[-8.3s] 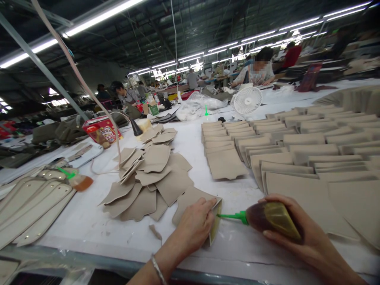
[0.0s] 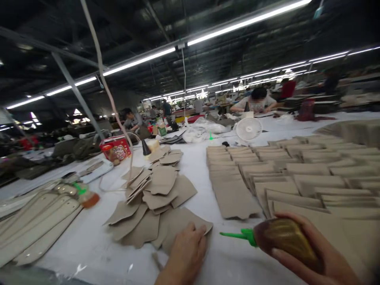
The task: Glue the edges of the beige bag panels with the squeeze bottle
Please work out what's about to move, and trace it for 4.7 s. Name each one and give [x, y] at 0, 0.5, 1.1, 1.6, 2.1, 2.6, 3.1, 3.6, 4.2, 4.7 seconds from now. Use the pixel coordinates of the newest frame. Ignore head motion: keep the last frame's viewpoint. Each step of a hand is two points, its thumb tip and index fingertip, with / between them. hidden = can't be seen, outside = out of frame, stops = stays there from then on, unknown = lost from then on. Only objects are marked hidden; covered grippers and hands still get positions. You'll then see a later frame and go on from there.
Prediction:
amber glue squeeze bottle with green nozzle: [284, 241] [249, 232] [249, 230] [249, 231] [251, 235] [251, 231] [252, 239] [250, 252] [249, 259] [248, 250]
right hand: [275, 249]/[277, 218] [242, 240]/[246, 212] [240, 235]/[243, 211] [241, 235]/[245, 215] [244, 237]/[248, 216] [243, 237]/[247, 217] [245, 242]/[249, 220] [243, 255]/[246, 230] [244, 262]/[245, 234] [241, 250]/[243, 228]

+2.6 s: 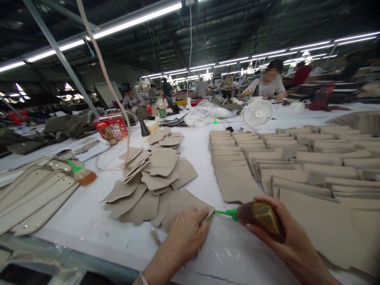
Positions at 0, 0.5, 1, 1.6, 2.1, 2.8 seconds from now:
amber glue squeeze bottle with green nozzle: [258, 218] [260, 226] [257, 238] [255, 244] [254, 235] [252, 228]
left hand: [204, 218]/[211, 221] [202, 217]/[213, 214] [202, 218]/[211, 211] [202, 218]/[209, 209] stops
right hand: [250, 223]/[255, 203] [252, 228]/[256, 207] [250, 240]/[253, 216] [250, 247]/[250, 220] [248, 236]/[249, 213] [246, 235]/[249, 211]

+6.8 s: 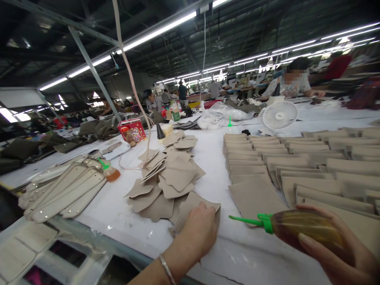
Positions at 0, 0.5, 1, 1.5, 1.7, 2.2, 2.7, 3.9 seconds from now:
amber glue squeeze bottle with green nozzle: [308, 232] [262, 220] [268, 224] [268, 220] [268, 233] [269, 238] [265, 242] [271, 228]
left hand: [210, 223]/[214, 220] [209, 222]/[222, 214] [211, 224]/[221, 219] [211, 223]/[222, 216] [212, 225]/[220, 213] stops
right hand: [294, 230]/[299, 208] [253, 228]/[257, 204] [258, 226]/[262, 203] [262, 225]/[267, 205] [261, 231]/[263, 210] [261, 241]/[263, 220] [260, 243]/[262, 221] [264, 238]/[268, 214]

